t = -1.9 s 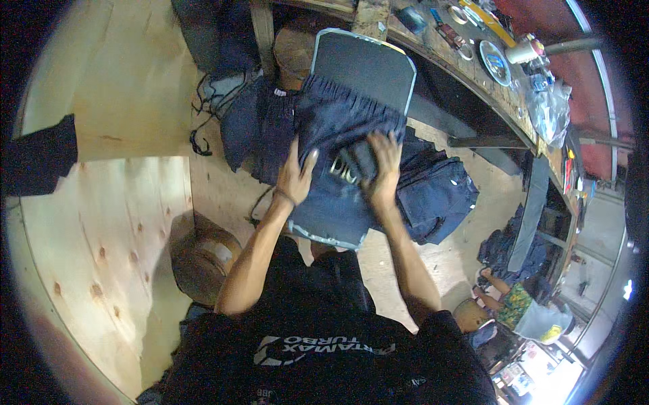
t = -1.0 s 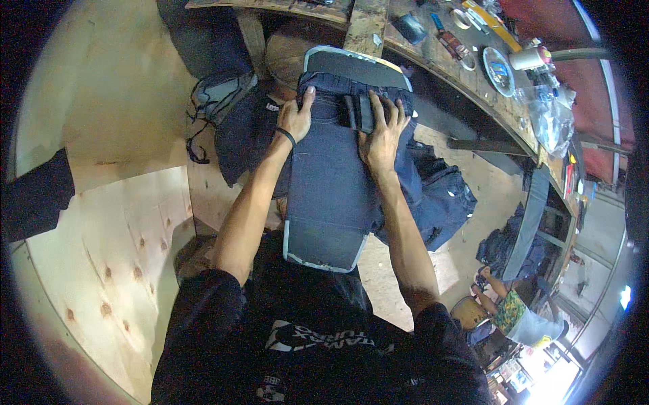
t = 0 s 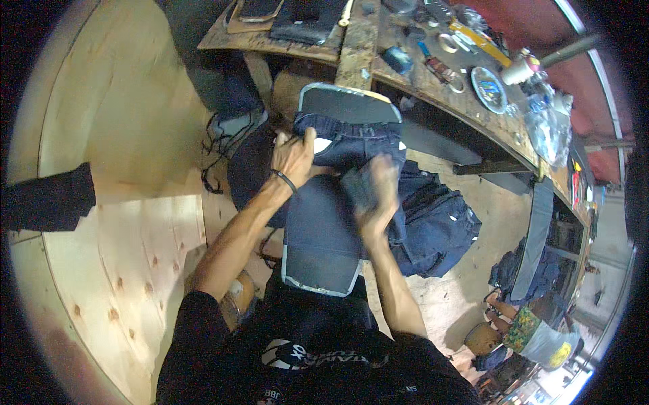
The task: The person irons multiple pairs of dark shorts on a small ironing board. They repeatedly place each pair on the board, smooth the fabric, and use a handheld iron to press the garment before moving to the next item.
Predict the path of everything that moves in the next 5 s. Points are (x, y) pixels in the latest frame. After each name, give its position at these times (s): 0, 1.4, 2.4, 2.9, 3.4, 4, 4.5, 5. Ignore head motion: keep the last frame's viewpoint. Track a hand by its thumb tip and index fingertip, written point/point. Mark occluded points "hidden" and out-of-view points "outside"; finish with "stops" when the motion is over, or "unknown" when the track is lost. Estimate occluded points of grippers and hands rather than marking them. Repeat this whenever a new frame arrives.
dark handheld pressing block: (359, 188) (346, 226) (363, 265) (464, 285) (402, 295) (308, 298) (356, 288) (377, 249)
dark denim shorts: (340, 187) (344, 195) (306, 255) (441, 241) (438, 230) stops
dark denim shorts: (251, 167) (251, 167) (251, 167) (251, 167) (269, 174) (277, 287) (312, 303) (325, 261)
left hand: (335, 177)/(310, 133) (351, 159)/(323, 99) (292, 280)/(287, 269) (409, 284)/(402, 248) (283, 176)/(280, 165) (276, 305)/(280, 302) (287, 294)/(274, 281) (324, 228)/(320, 210)
right hand: (349, 201)/(357, 173) (336, 279)/(320, 253) (352, 265)/(363, 256) (461, 274)/(471, 285) (356, 298)/(360, 288) (311, 316)/(302, 300) (334, 302)/(343, 287) (357, 248)/(386, 233)

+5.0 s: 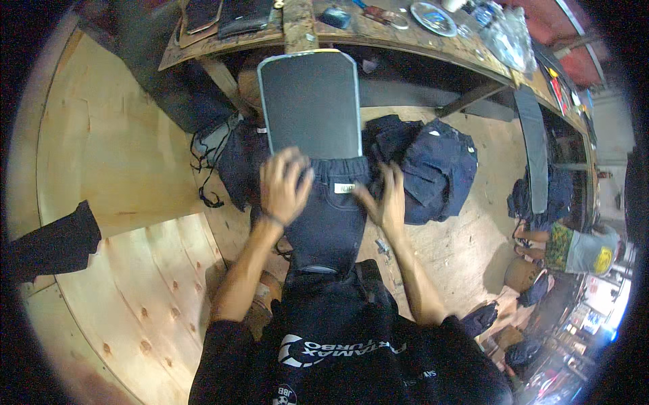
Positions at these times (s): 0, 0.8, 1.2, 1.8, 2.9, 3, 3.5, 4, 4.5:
dark handheld pressing block: (376, 187) (366, 158) (349, 178) (311, 154) (310, 184) (318, 221) (257, 197) (336, 75) (345, 148)
dark denim shorts: (327, 211) (299, 146) (299, 147) (307, 139) (316, 143) (311, 146) (331, 198) (325, 138) (331, 127)
left hand: (314, 178)/(306, 162) (341, 148)/(330, 125) (334, 122)/(336, 115) (333, 118)/(321, 62) (330, 115)/(319, 69) (333, 112)/(316, 69) (277, 223)/(264, 210) (327, 98)/(270, 67) (338, 98)/(295, 56)
right hand: (356, 192)/(379, 169) (343, 157)/(363, 147) (336, 194)/(346, 156) (319, 188)/(289, 168) (329, 238)/(310, 217) (325, 220)/(309, 198) (278, 200)/(261, 167) (346, 104)/(348, 73) (339, 164)/(325, 140)

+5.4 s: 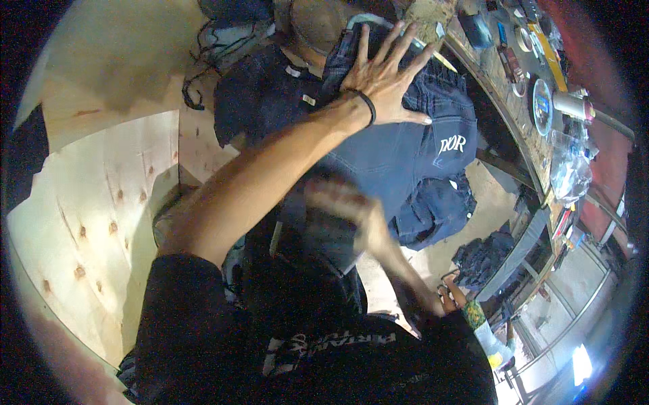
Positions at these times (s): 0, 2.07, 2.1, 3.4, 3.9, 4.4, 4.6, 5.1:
dark handheld pressing block: (331, 221) (311, 203) (333, 181) (324, 268) (363, 187) (333, 252) (315, 209) (421, 100)
dark denim shorts: (380, 147) (337, 145) (339, 146) (341, 156) (337, 191) (324, 223) (315, 217) (363, 150)
left hand: (427, 124)/(438, 51) (398, 167)/(448, 117) (399, 166)/(446, 115) (405, 152)/(438, 96) (293, 172)/(285, 144) (292, 197)/(275, 171) (278, 166)/(273, 152) (361, 89)/(323, 52)
right hand: (317, 239)/(306, 211) (305, 216)/(297, 180) (306, 210)/(300, 171) (322, 270)/(315, 238) (367, 193)/(373, 171) (320, 235)/(339, 213) (326, 202)/(319, 176) (408, 129)/(436, 96)

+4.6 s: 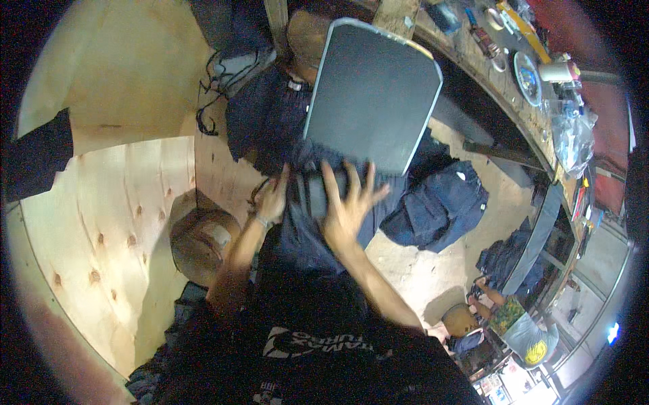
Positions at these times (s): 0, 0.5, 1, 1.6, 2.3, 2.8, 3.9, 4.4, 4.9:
dark handheld pressing block: (321, 192) (404, 85) (409, 83) (419, 86) (341, 163) (357, 162) (423, 164) (446, 314) (379, 265)
dark denim shorts: (324, 208) (364, 146) (361, 144) (349, 137) (368, 144) (368, 148) (359, 151) (400, 279) (444, 205)
left hand: (287, 165)/(282, 156) (350, 82)/(314, 58) (377, 117)/(353, 96) (363, 114)/(352, 65) (379, 103)/(351, 25) (375, 100)/(347, 26) (312, 166)/(309, 148) (397, 302)/(417, 264) (286, 123)/(284, 113)
right hand: (332, 188)/(321, 158) (399, 113)/(415, 77) (403, 101)/(423, 69) (409, 98)/(435, 72) (341, 213)/(314, 184) (342, 216)/(328, 183) (405, 158)/(411, 152) (441, 305)/(440, 296) (381, 259)/(392, 255)

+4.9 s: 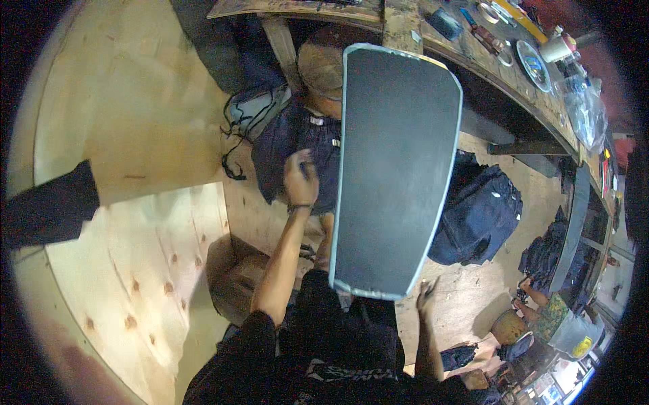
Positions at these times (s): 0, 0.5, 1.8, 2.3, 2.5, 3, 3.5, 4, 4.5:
dark handheld pressing block: (425, 288) hidden (401, 275) (383, 317) (413, 298) (421, 233) (426, 239) (435, 238) (460, 121)
dark denim shorts: (299, 157) (292, 194) (328, 290) (351, 318) (353, 301) (358, 225) (360, 225) (362, 222) (373, 155)
left hand: (317, 160)/(313, 150) (335, 234)/(336, 232) (359, 239)/(333, 233) (357, 324)/(332, 316) (328, 264)/(306, 261) outside/(469, 384) outside (239, 238)/(229, 220) (414, 143)/(395, 74)
right hand: (426, 281)/(437, 275) (377, 314)/(390, 298) (384, 292)/(403, 264) (374, 323)/(375, 309) (401, 302)/(406, 294) (420, 219)/(442, 202) (419, 230)/(435, 219) (421, 236)/(442, 225) (449, 119)/(459, 121)

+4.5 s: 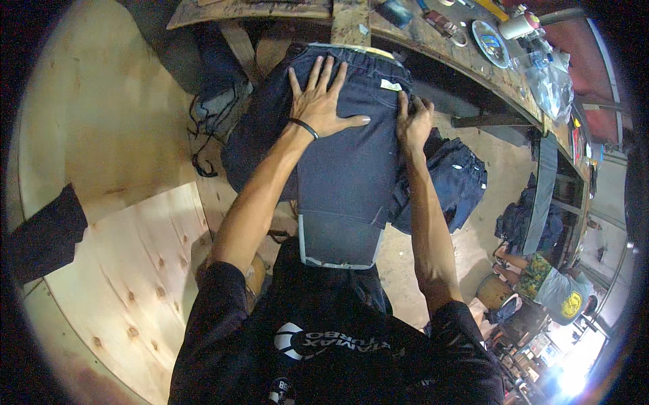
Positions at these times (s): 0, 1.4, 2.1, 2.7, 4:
dark handheld pressing block: (411, 103) (320, 183) (331, 214) (340, 208) (377, 208)
dark denim shorts: (330, 142) (337, 126) (340, 125) (344, 132) (350, 201)
left hand: (364, 128)/(343, 68) (371, 126)/(355, 93) (374, 114)/(366, 51) (372, 113)/(363, 52) (348, 206)/(307, 160)
right hand: (399, 102)/(410, 103) (337, 195)/(305, 168) (332, 218)/(312, 207) (339, 237)/(320, 210) (367, 211)/(383, 182)

